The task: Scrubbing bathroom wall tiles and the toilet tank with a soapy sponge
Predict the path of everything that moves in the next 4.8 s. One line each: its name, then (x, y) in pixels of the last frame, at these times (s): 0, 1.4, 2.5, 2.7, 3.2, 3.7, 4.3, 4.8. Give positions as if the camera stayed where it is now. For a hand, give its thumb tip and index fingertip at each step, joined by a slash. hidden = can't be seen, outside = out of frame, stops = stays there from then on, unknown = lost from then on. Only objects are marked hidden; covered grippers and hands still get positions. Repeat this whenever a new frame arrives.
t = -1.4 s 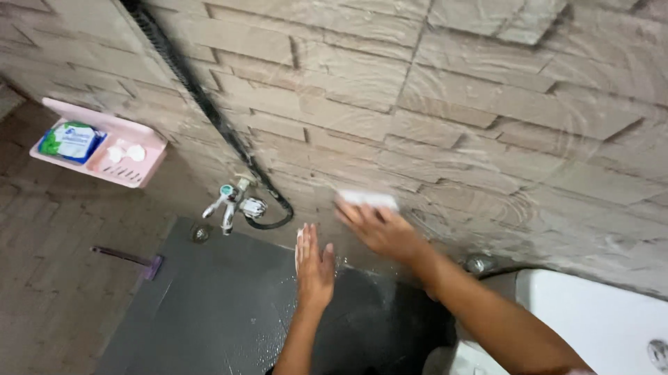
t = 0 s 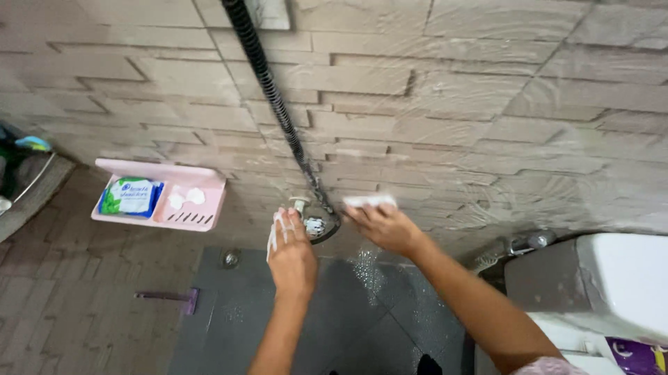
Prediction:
white and brown soapy scrubbing sponge: (369, 204) (509, 204) outside (550, 189) (539, 165) (568, 155) (657, 162) (642, 154)
left hand: (302, 233)/(292, 212) (439, 202)/(438, 176) (450, 197)/(441, 168) (454, 193)/(441, 160) (478, 175)/(483, 138) (482, 154)/(490, 116) (447, 135)/(435, 94) (372, 145)/(342, 106)
right hand: (371, 224)/(353, 215) (500, 209)/(525, 202) outside (554, 198)/(584, 199) (531, 178)/(548, 157) (554, 161)/(568, 150) (621, 175)/(637, 164) (613, 169)/(627, 157)

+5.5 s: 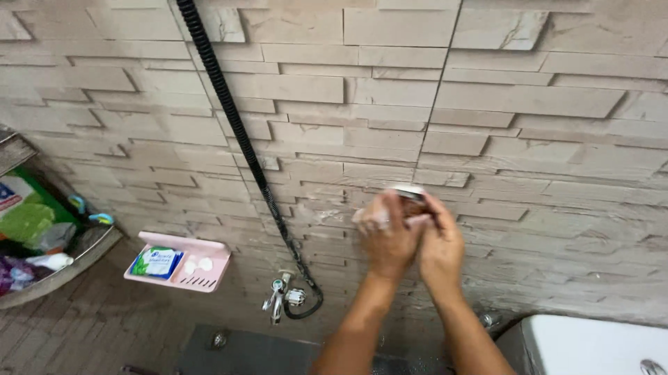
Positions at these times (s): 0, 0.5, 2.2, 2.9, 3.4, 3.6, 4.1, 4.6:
white and brown soapy scrubbing sponge: (408, 201) (431, 201) (320, 240) (416, 230) (344, 185) (237, 163) (266, 181) (314, 167)
left hand: (419, 220)/(384, 190) (419, 206)/(386, 194) (334, 236)/(309, 243) (455, 240)/(421, 236) (368, 182)/(352, 183) (245, 156)/(224, 159) (282, 175)/(251, 179) (335, 159)/(290, 162)
right hand: (419, 218)/(420, 194) (595, 295)/(607, 279) unknown

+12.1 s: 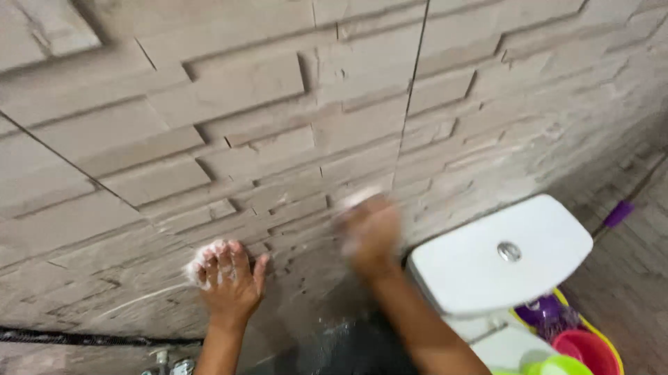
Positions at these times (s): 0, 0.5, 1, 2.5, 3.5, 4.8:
white and brown soapy scrubbing sponge: (362, 202) (308, 234) (410, 167) (649, 64) (607, 75) (476, 194)
left hand: (268, 262)/(235, 251) (258, 265)/(225, 252) (348, 250)/(327, 220) (421, 241)/(410, 213) (396, 235)/(384, 207) (318, 261)/(294, 241)
right hand: (383, 216)/(379, 195) (309, 226)/(312, 228) (398, 182)/(415, 164) (631, 77)/(667, 55) (583, 91)/(613, 74) (458, 214)/(480, 191)

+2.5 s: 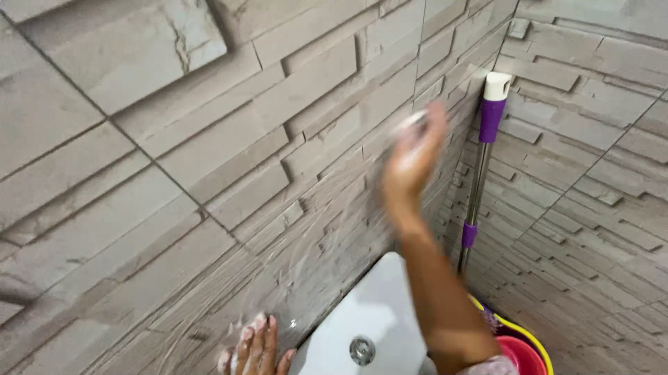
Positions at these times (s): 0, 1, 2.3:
white and brown soapy scrubbing sponge: (413, 127) (378, 151) (336, 267)
left hand: (292, 350)/(272, 319) (257, 361)/(229, 337) outside
right hand: (406, 139)/(422, 119) (365, 170)/(383, 149) (327, 294)/(339, 263)

